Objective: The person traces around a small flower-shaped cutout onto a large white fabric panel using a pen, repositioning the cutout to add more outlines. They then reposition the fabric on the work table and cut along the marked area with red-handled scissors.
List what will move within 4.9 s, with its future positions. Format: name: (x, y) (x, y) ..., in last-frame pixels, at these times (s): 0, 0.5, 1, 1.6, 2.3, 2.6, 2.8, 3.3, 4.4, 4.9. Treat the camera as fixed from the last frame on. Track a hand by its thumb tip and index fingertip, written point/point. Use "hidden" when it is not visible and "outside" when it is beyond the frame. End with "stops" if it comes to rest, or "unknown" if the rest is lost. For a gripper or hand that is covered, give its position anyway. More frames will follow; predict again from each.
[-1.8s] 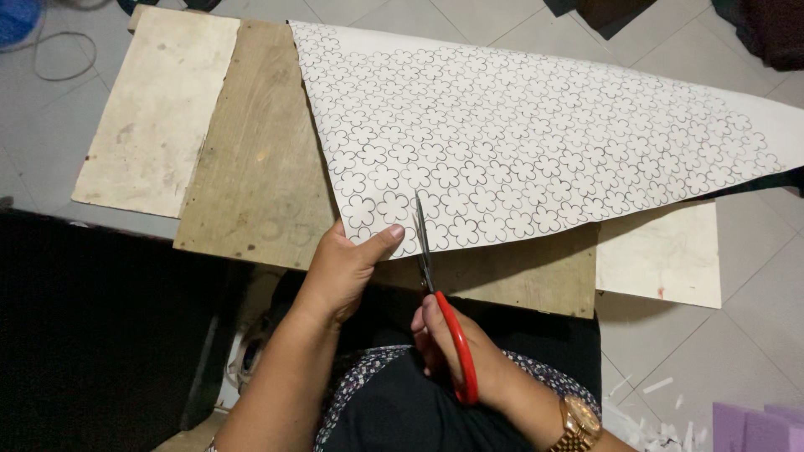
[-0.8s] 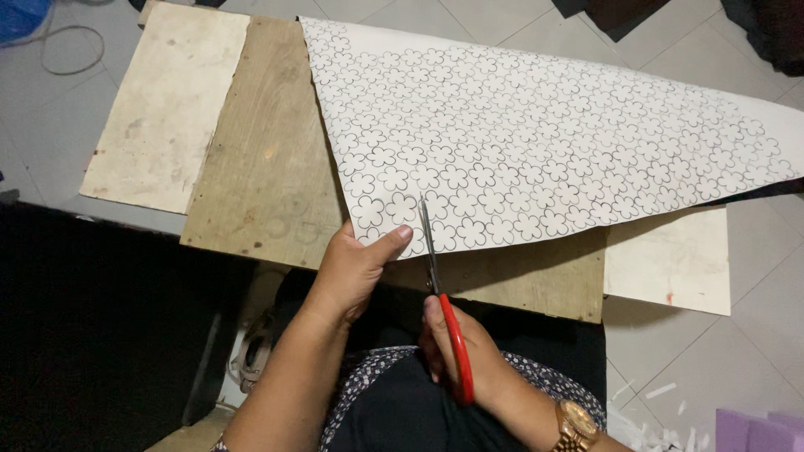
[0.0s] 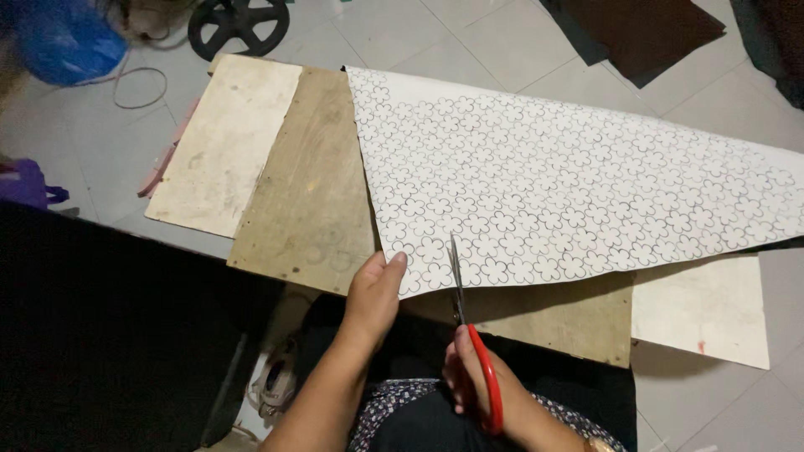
red-handled scissors: (470, 330) (470, 329) (467, 329) (469, 333) (468, 336) (467, 335) (467, 336) (466, 333) (472, 310) (472, 312)
left hand: (401, 254)/(417, 253) (403, 260)/(419, 268) (413, 263)/(425, 259) (429, 267)/(430, 254) (429, 270)/(430, 256) (430, 270)/(431, 256) (430, 270)/(431, 256) (428, 268)/(429, 255) (422, 254)/(429, 249) (423, 264)/(429, 255)
right hand: (465, 330)/(447, 364) (471, 322)/(445, 363) (467, 324)/(443, 365) (467, 333)/(444, 368) (463, 335)/(448, 371) (462, 335)/(448, 372) (461, 337)/(451, 373) (458, 337)/(457, 375) (467, 305)/(450, 348) (467, 304)/(464, 362)

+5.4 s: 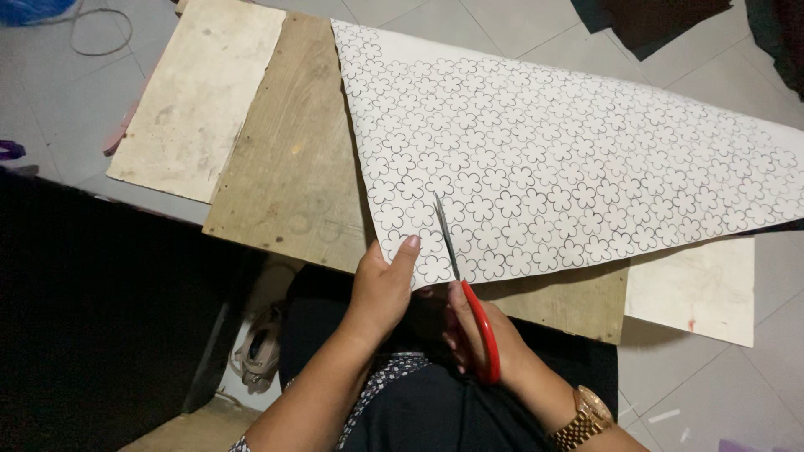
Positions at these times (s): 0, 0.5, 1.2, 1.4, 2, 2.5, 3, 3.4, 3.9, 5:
white fabric panel with flower outlines: (541, 161) (542, 161) (540, 162) (540, 161) (534, 165) (531, 163) stops
red-handled scissors: (464, 288) (462, 289) (459, 280) (458, 279) (460, 272) (460, 272) (459, 274) (455, 277) (449, 274) (449, 274)
left hand: (412, 239)/(420, 230) (411, 240)/(422, 241) (414, 246)/(424, 248) (413, 246)/(423, 248) (411, 258)/(423, 260) (407, 260)/(421, 264) (411, 270)/(426, 275) (413, 273)/(429, 276) (415, 276)/(432, 289) (414, 278)/(430, 282)
right hand: (460, 283)/(455, 333) (452, 288)/(453, 336) (449, 285)/(435, 314) (450, 289)/(435, 312) (454, 273)/(441, 311) (453, 275)/(461, 317) (455, 277)/(454, 317) (448, 284)/(439, 317) (444, 277)/(422, 313) (433, 291)/(418, 303)

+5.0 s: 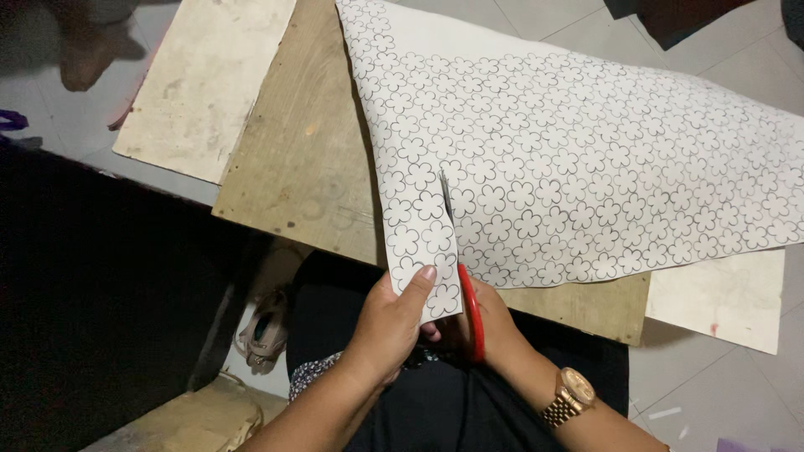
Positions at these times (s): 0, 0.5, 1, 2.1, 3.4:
red-handled scissors: (461, 266) (463, 267) (465, 256) (463, 254) (460, 249)
left hand: (426, 269)/(443, 273) (426, 271)/(440, 278) (427, 279)/(441, 286) (430, 282)/(444, 290) (430, 284)/(445, 291)
right hand: (444, 283)/(428, 294) (460, 281)/(446, 290) (459, 259)/(444, 287) (457, 266)/(438, 278) (449, 275)/(435, 275)

